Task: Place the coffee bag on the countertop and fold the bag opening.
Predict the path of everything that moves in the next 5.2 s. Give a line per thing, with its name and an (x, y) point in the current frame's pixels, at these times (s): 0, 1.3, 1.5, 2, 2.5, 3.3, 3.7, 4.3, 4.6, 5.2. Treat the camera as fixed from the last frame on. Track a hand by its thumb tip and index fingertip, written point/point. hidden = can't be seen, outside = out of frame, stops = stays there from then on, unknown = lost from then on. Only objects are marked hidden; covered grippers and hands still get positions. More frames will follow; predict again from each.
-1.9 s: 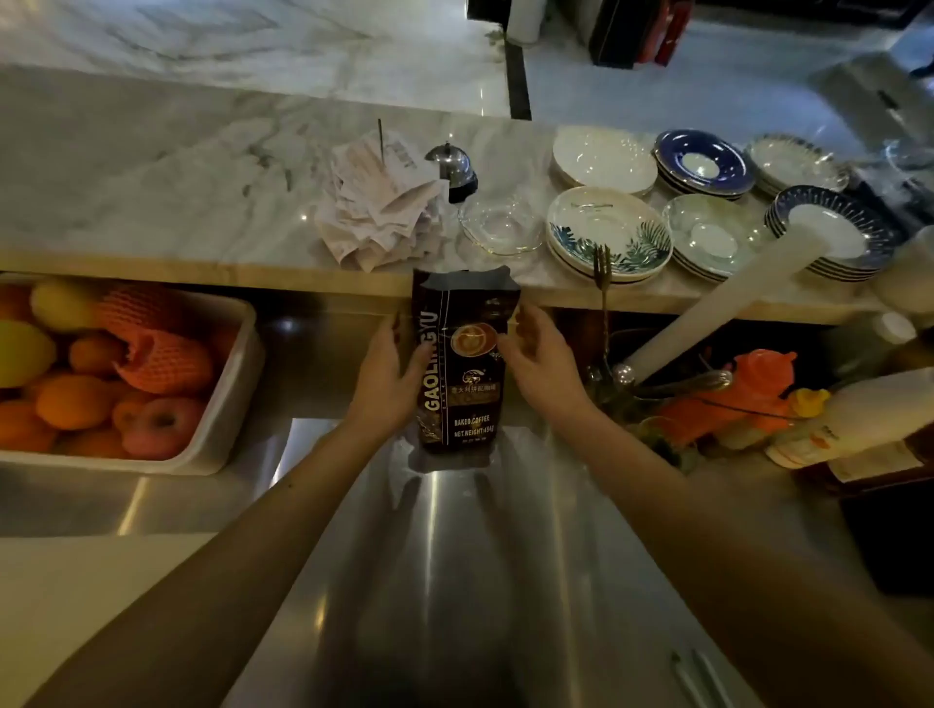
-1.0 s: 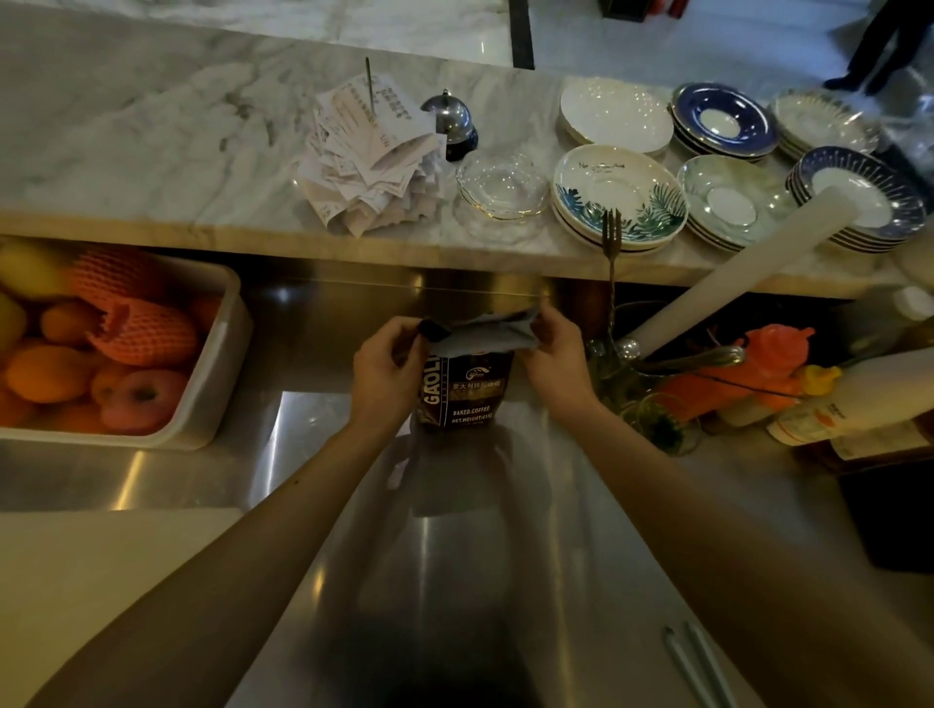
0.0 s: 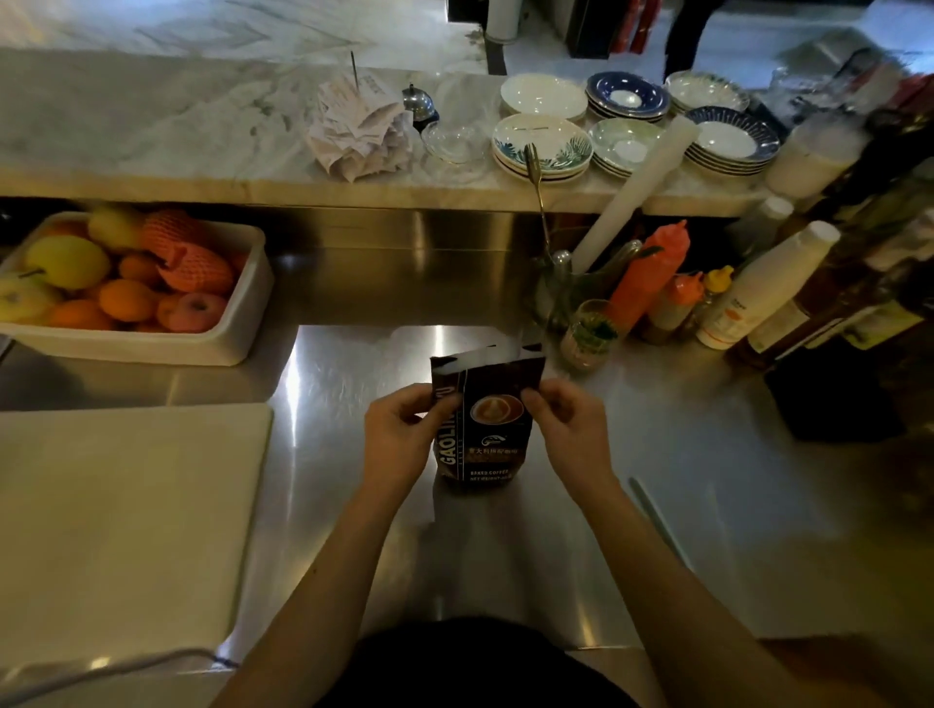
black coffee bag: (483, 418) (514, 458) (508, 435) (508, 420) (508, 426) (508, 423) (507, 428) (504, 441) stops
left hand: (452, 398)/(455, 387) (496, 407)/(504, 399) (492, 367)/(499, 359) (480, 365)/(495, 357) (496, 393)/(497, 378) (489, 407)/(494, 387) (486, 401)/(492, 387) (454, 408)/(485, 393) (455, 404)/(488, 393) (488, 411)/(490, 402)
right hand: (528, 394)/(524, 402) (561, 408)/(549, 407) (552, 367)/(544, 367) (557, 366)/(543, 367) (554, 377)/(543, 371) (552, 391)/(541, 373) (547, 406)/(541, 381) (569, 416)/(552, 403) (569, 415)/(552, 404) (566, 408)/(549, 398)

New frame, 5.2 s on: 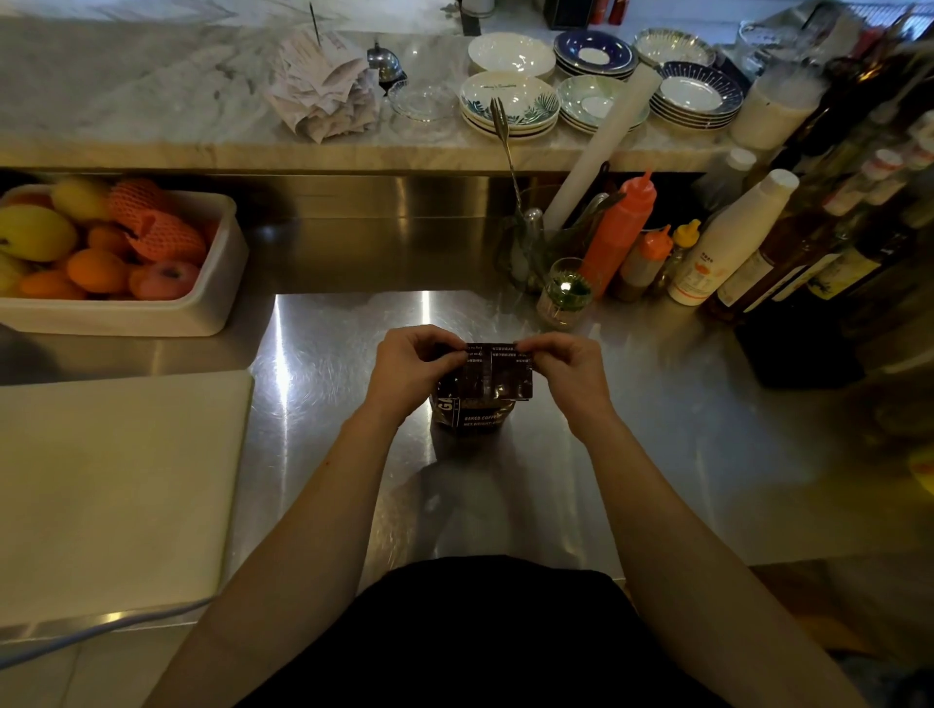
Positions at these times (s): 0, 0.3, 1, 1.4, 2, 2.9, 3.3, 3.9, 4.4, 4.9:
black coffee bag: (477, 385) (476, 391) (475, 395) (476, 394) (476, 392) (485, 392) (486, 404) (499, 423) (499, 426) (500, 416)
left hand: (461, 357)/(462, 348) (464, 356)/(461, 345) (485, 360)/(483, 359) (482, 360)/(472, 362) (461, 356)/(462, 350) (455, 367)/(459, 359) (466, 381)/(465, 368) (479, 400)/(480, 383) (474, 412)/(475, 393) (473, 409)/(473, 387)
right hand: (537, 352)/(520, 342) (503, 347)/(497, 342) (499, 359)/(492, 359) (498, 358)/(500, 357) (519, 353)/(516, 354) (527, 377)/(525, 370) (531, 378)/(527, 370) (536, 405)/(533, 391) (537, 411)/(540, 389) (630, 492)/(636, 482)

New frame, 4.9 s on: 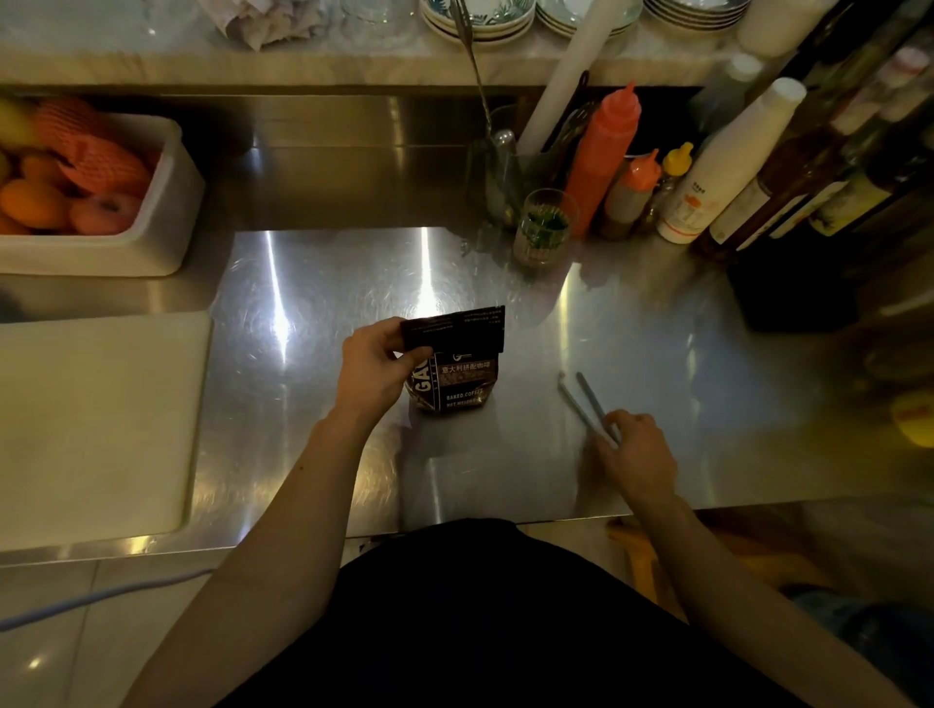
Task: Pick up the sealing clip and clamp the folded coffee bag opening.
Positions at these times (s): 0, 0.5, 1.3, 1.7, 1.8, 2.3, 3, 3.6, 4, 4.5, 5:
light blue sealing clip: (590, 410) (582, 392) (506, 312) (482, 314) (480, 314) (459, 328) (446, 339) (446, 333) stops
left hand: (426, 351)/(426, 328) (423, 347)/(422, 321) (422, 349)/(421, 332) (423, 350)/(422, 331) (423, 351)/(422, 330) (426, 353)/(418, 327) (428, 355)/(412, 330) (431, 354)/(409, 331) (431, 356)/(409, 332) (429, 355)/(411, 330) (434, 318)/(434, 314)
right hand: (594, 436)/(602, 426) (595, 407)/(596, 403) (531, 329)/(529, 322) (513, 328)/(511, 316) (512, 328)/(510, 316) (493, 330)/(492, 295) (483, 339)/(480, 310) (480, 335)/(475, 311) stops

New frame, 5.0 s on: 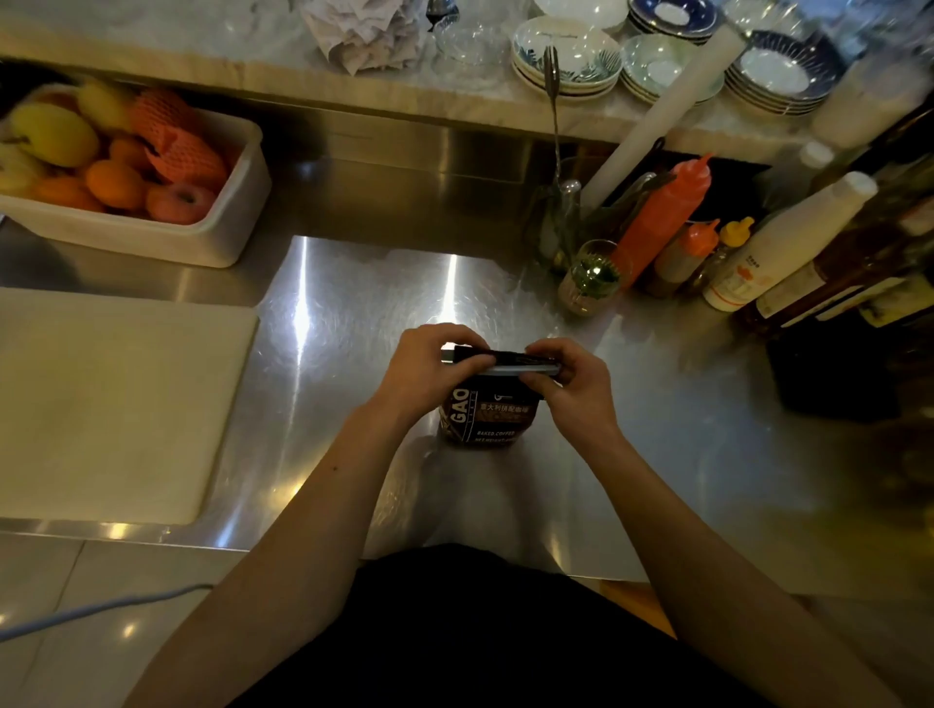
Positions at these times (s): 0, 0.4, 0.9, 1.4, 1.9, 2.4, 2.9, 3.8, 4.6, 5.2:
light blue sealing clip: (502, 366) (516, 363) (514, 365) (515, 366) (514, 363) (495, 361) (496, 364) (479, 367) (489, 366) (499, 364)
left hand: (487, 353)/(488, 348) (528, 350)/(526, 348) (522, 344)/(519, 351) (519, 339)/(514, 348) (528, 347)/(522, 346) (463, 369)/(460, 347) (461, 368)/(461, 348) (459, 369)/(459, 356) (490, 372)/(488, 355) (498, 364)/(494, 348)
right hand: (524, 373)/(526, 352) (520, 367)/(530, 345) (527, 372)/(530, 353) (527, 374)/(531, 352) (522, 371)/(527, 352) (523, 374)/(529, 354) (524, 379)/(529, 355) (495, 366)/(488, 353) (502, 373)/(496, 362) (518, 371)/(513, 348)

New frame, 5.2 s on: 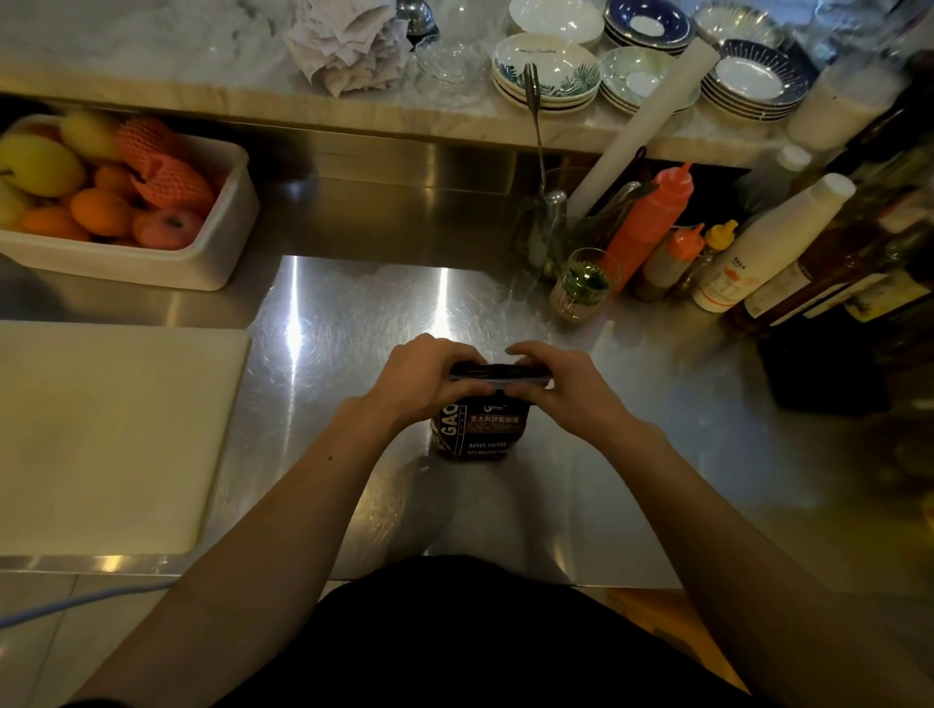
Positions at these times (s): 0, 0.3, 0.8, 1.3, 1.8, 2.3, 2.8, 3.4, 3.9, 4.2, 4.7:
black coffee bag: (482, 415) (482, 415) (483, 411) (486, 408) (509, 392) (632, 363) (726, 328) (710, 307) (702, 292) (696, 283) (707, 280)
light blue sealing clip: (493, 380) (493, 378) (487, 378) (491, 374) (514, 365) (634, 328) (734, 294) (711, 279) (708, 256) (704, 243) (722, 240)
left hand: (492, 379)/(487, 363) (479, 384)/(477, 366) (449, 376)/(447, 370) (439, 369)/(440, 361) (465, 352)/(446, 334) (598, 314)/(572, 296) (689, 283)/(663, 270) (682, 269)/(665, 265) (681, 258)/(667, 243) (676, 249)/(667, 232) (694, 239)/(682, 234)
right hand: (512, 385)/(506, 363) (526, 384)/(517, 369) (536, 384)/(529, 369) (537, 382)/(531, 365) (566, 381)/(573, 364) (700, 349)/(709, 332) (789, 311)/(798, 297) (758, 288)/(764, 275) (750, 266)/(756, 257) (744, 260)/(744, 246) (760, 260)/(763, 245)

